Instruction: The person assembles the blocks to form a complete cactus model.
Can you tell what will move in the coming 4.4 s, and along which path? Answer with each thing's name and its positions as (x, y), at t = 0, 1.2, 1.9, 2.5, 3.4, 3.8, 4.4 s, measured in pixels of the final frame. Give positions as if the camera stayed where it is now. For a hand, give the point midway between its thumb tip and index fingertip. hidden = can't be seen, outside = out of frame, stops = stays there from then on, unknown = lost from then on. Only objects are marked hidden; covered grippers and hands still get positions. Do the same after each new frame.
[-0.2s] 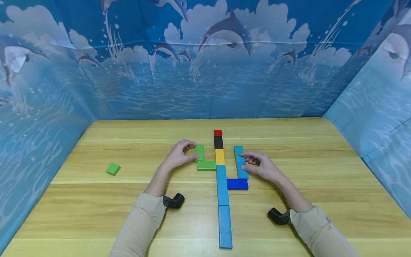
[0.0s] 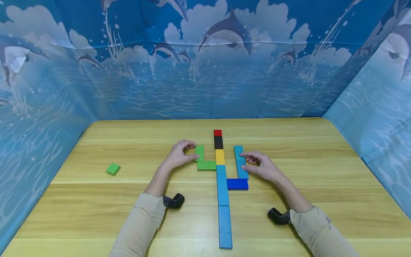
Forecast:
small green square block: (113, 169) (113, 169) (113, 169) (113, 169) (130, 158) (159, 147) (187, 141)
left hand: (204, 151) (158, 152) (124, 164) (119, 168) (135, 159) (164, 148) (192, 140)

